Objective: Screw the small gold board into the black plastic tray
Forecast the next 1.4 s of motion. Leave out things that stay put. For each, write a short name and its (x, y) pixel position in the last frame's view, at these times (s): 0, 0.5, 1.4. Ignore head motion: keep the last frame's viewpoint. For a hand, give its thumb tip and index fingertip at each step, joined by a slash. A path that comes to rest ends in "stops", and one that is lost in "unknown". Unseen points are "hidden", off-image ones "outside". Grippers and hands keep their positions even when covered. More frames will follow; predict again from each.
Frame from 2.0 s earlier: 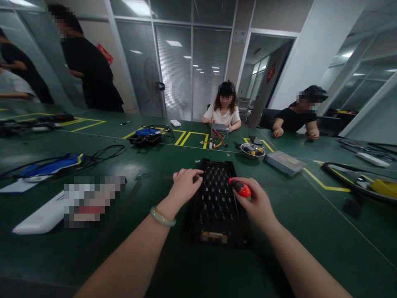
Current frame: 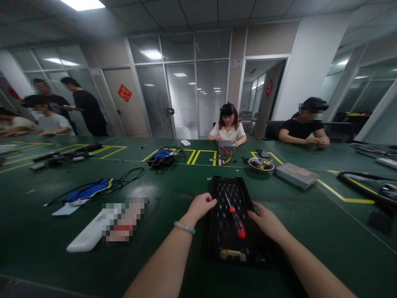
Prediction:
left hand: (216, 201)/(210, 205) (218, 200)/(211, 205) (210, 188)/(210, 205)

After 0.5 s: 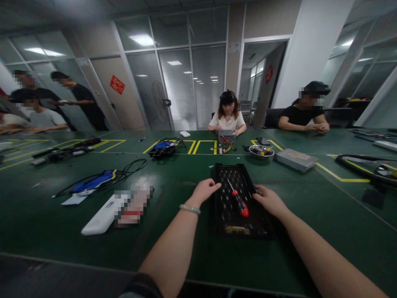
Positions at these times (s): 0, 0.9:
left hand: (221, 184)/(214, 190) (213, 174)/(213, 189)

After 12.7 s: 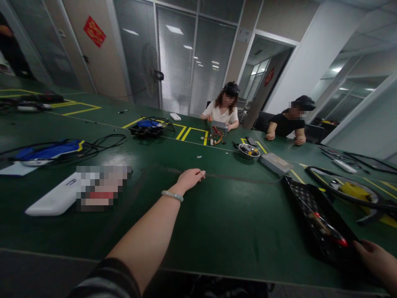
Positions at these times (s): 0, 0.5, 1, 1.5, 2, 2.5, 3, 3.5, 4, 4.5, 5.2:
red and black screwdriver: (326, 227) (326, 227) (326, 227) (326, 227) (326, 227) (326, 227) (230, 190) (233, 186) stops
small gold circuit board: (318, 227) (318, 227) (318, 227) (318, 227) (318, 227) (318, 227) (318, 227) (222, 201) (222, 198) (224, 187) (228, 190)
left hand: (205, 172)/(203, 179) (205, 172)/(204, 179) (205, 172)/(204, 179) (207, 169)/(205, 174) (212, 177)/(206, 170) (212, 182)/(209, 165) (211, 179)/(211, 169) (220, 199)/(224, 197) (220, 200)/(222, 197) (225, 192)/(227, 185) (226, 186)/(228, 183)

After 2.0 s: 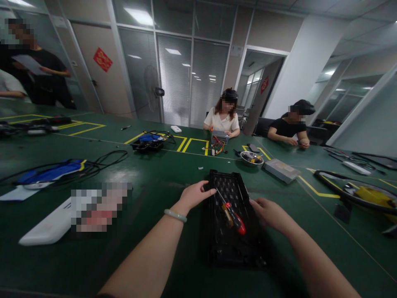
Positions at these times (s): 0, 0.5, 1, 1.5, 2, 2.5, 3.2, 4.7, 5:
red and black screwdriver: (233, 214) (233, 214) (232, 206) (233, 201) stops
small gold circuit board: (228, 217) (228, 217) (228, 217) (228, 216) (228, 213) (230, 201) (236, 204) stops
left hand: (215, 190)/(208, 182) (215, 195)/(211, 177) (213, 192)/(213, 181) (224, 214)/(229, 212) (225, 216)/(227, 213) (229, 207)/(231, 199) (229, 201)/(232, 197) (223, 227)/(218, 229) (219, 249)/(214, 242)
right hand: (250, 201)/(252, 209) (246, 196)/(248, 195) (235, 212)/(230, 200) (237, 209)/(233, 200) (237, 213)/(230, 205) (234, 210)/(232, 198) (236, 221)/(236, 200) (240, 203)/(240, 203) (239, 203)/(239, 203)

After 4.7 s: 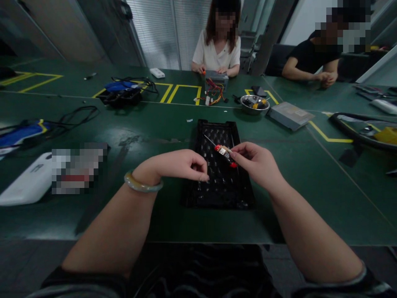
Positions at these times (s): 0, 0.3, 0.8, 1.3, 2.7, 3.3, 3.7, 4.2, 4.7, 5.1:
small gold circuit board: (225, 152) (224, 152) (222, 153) (211, 185) (205, 202) (205, 201) (203, 202) (213, 202) (207, 203) (206, 203)
left hand: (208, 180)/(204, 180) (204, 199)/(199, 193) (204, 197)/(198, 197) (199, 171)/(199, 170) stops
right hand: (230, 154)/(231, 154) (229, 154)/(230, 154) (228, 155)/(228, 155) (219, 183)/(220, 183) (213, 199)/(209, 201) (213, 200)/(209, 202) (214, 200)/(203, 202) (222, 181)/(210, 180) (213, 200)/(207, 201) (215, 200)/(205, 203)

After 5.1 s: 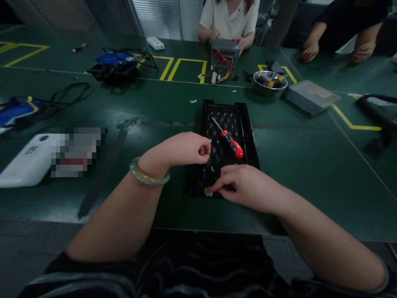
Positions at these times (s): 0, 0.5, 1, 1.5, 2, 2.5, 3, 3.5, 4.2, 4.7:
red and black screwdriver: (230, 140) (230, 140) (232, 139) (236, 136) (238, 133) (260, 126) (261, 128) (287, 147) (278, 149) (271, 151)
small gold circuit board: (212, 192) (220, 192) stops
left hand: (205, 158)/(206, 157) (206, 158)/(206, 157) (208, 166)/(210, 168) (211, 187)/(208, 187) (210, 185)/(207, 185) (211, 186)/(207, 184) (211, 185)/(206, 184) (213, 179)/(205, 181) (212, 178)/(204, 181) (210, 181)/(206, 177)
right hand: (221, 190)/(211, 192) (236, 151)/(238, 134) (237, 151)/(237, 137) (241, 146)/(240, 132) (245, 142)/(244, 129) (266, 131)/(268, 117) (273, 129)/(268, 119) (322, 144)/(290, 134) unknown

